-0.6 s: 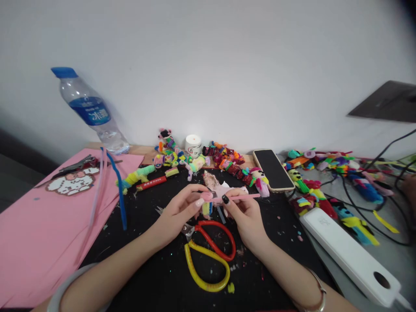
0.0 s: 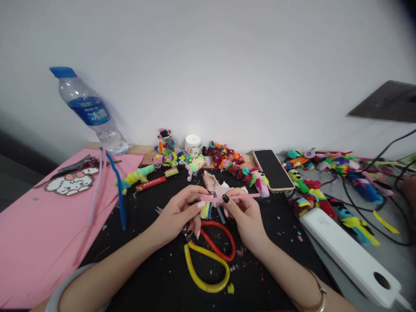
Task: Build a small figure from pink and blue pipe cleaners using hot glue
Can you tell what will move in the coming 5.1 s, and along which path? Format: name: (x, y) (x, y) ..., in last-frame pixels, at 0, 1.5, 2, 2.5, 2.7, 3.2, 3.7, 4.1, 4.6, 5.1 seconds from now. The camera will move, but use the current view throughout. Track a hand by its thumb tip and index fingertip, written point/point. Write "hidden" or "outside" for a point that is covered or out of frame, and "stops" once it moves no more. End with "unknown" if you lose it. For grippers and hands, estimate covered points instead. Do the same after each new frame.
small multicolored pipe cleaner figure with long pink stem: (208, 205) (208, 205) (205, 203) (207, 209) (208, 209) (209, 208) (210, 209) (211, 210) (205, 204) (201, 200)
left hand: (205, 203)/(208, 197) (206, 201)/(205, 197) (202, 197)/(203, 194) (206, 202)/(208, 198) (206, 202)/(209, 199) (209, 205)/(209, 202) (210, 207)/(209, 204) (208, 213)/(210, 209) (206, 202)/(205, 197) (202, 194)/(201, 187)
right hand: (224, 197)/(223, 200) (225, 197)/(224, 200) (223, 198)/(221, 204) (220, 204)/(222, 204) (219, 204)/(221, 205) (218, 205)/(220, 209) (217, 208)/(217, 212) (215, 211)/(218, 220) (218, 210)/(214, 207) (230, 201)/(224, 184)

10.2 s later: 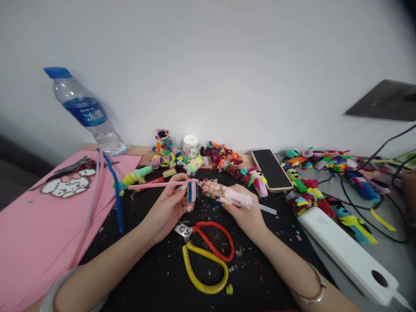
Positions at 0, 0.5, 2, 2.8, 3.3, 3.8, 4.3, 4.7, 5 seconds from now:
pale pink hot glue gun: (228, 194) (229, 195) (229, 194) (227, 198) (228, 197) (229, 194) (229, 193) (227, 191) (221, 189)
right hand: (220, 200)/(223, 198) (220, 200)/(224, 199) (220, 200)/(226, 201) (219, 202)/(223, 202) (219, 201)/(226, 202) (221, 199)/(229, 203) (222, 199)/(229, 203) (222, 195)/(225, 196) (225, 197)/(224, 184)

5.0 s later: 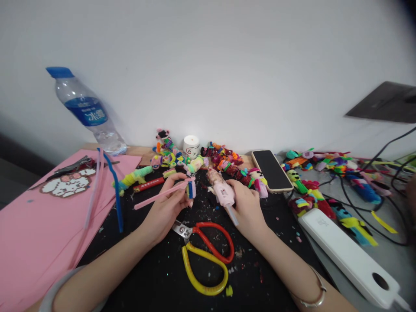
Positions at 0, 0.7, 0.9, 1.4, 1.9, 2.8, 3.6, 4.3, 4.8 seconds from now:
small multicolored pipe cleaner figure with long pink stem: (190, 187) (203, 207) (206, 205) (202, 202) (199, 201) (204, 203) stops
left hand: (188, 187)/(187, 179) (201, 203)/(207, 199) (202, 203)/(206, 199) (200, 199)/(202, 194) (205, 207)/(198, 194) (205, 206)/(203, 194) (205, 208)/(207, 197) (204, 205)/(206, 199) (201, 203)/(205, 199)
right hand: (225, 198)/(225, 185) (208, 228)/(204, 223) (217, 221)/(211, 220) (229, 207)/(224, 204) (225, 208)/(221, 212) (224, 204)/(219, 208) (222, 202)/(218, 209) (222, 202)/(217, 209) (216, 215)/(211, 218)

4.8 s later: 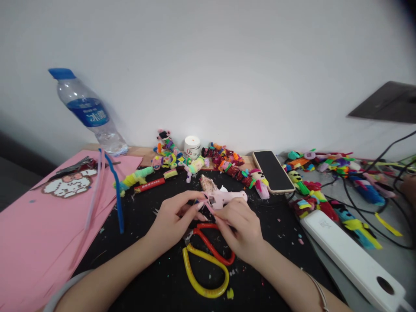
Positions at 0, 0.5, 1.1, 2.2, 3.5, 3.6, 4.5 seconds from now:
small multicolored pipe cleaner figure with long pink stem: (206, 206) (195, 194) (193, 192) (194, 192) (194, 191) (194, 191) (197, 195)
pale pink hot glue gun: (218, 194) (217, 196) (224, 193) (227, 200) (229, 198) (229, 198) (218, 197)
left hand: (202, 204)/(206, 200) (196, 191)/(193, 185) (193, 189)/(190, 183) (194, 190)/(193, 185) (191, 189)/(191, 184) (191, 189)/(191, 184) (196, 192)/(196, 189)
right hand: (217, 217)/(212, 220) (232, 205)/(222, 187) (228, 198)/(225, 184) (216, 207)/(224, 204) (222, 201)/(228, 204) (222, 202)/(228, 204) (230, 210)/(222, 185)

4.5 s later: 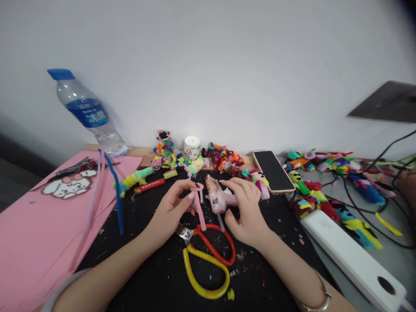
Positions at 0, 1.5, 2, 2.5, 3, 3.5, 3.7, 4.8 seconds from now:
small multicolored pipe cleaner figure with long pink stem: (198, 196) (205, 205) (207, 207) (208, 208) (206, 209) (204, 206) (202, 203) (193, 190)
pale pink hot glue gun: (218, 198) (218, 194) (218, 194) (218, 194) (218, 194) (218, 194) (218, 194) (229, 197)
left hand: (196, 193)/(196, 189) (206, 209)/(205, 197) (207, 211)/(207, 199) (208, 213)/(210, 201) (207, 210)/(207, 202) (205, 208)/(207, 201) (203, 202)/(202, 196) (192, 188)/(190, 180)
right hand: (230, 211)/(222, 185) (223, 202)/(224, 208) (223, 202)/(224, 208) (223, 202)/(222, 208) (222, 203)/(222, 211) (218, 221)/(213, 225) (231, 213)/(216, 211) (223, 201)/(224, 197)

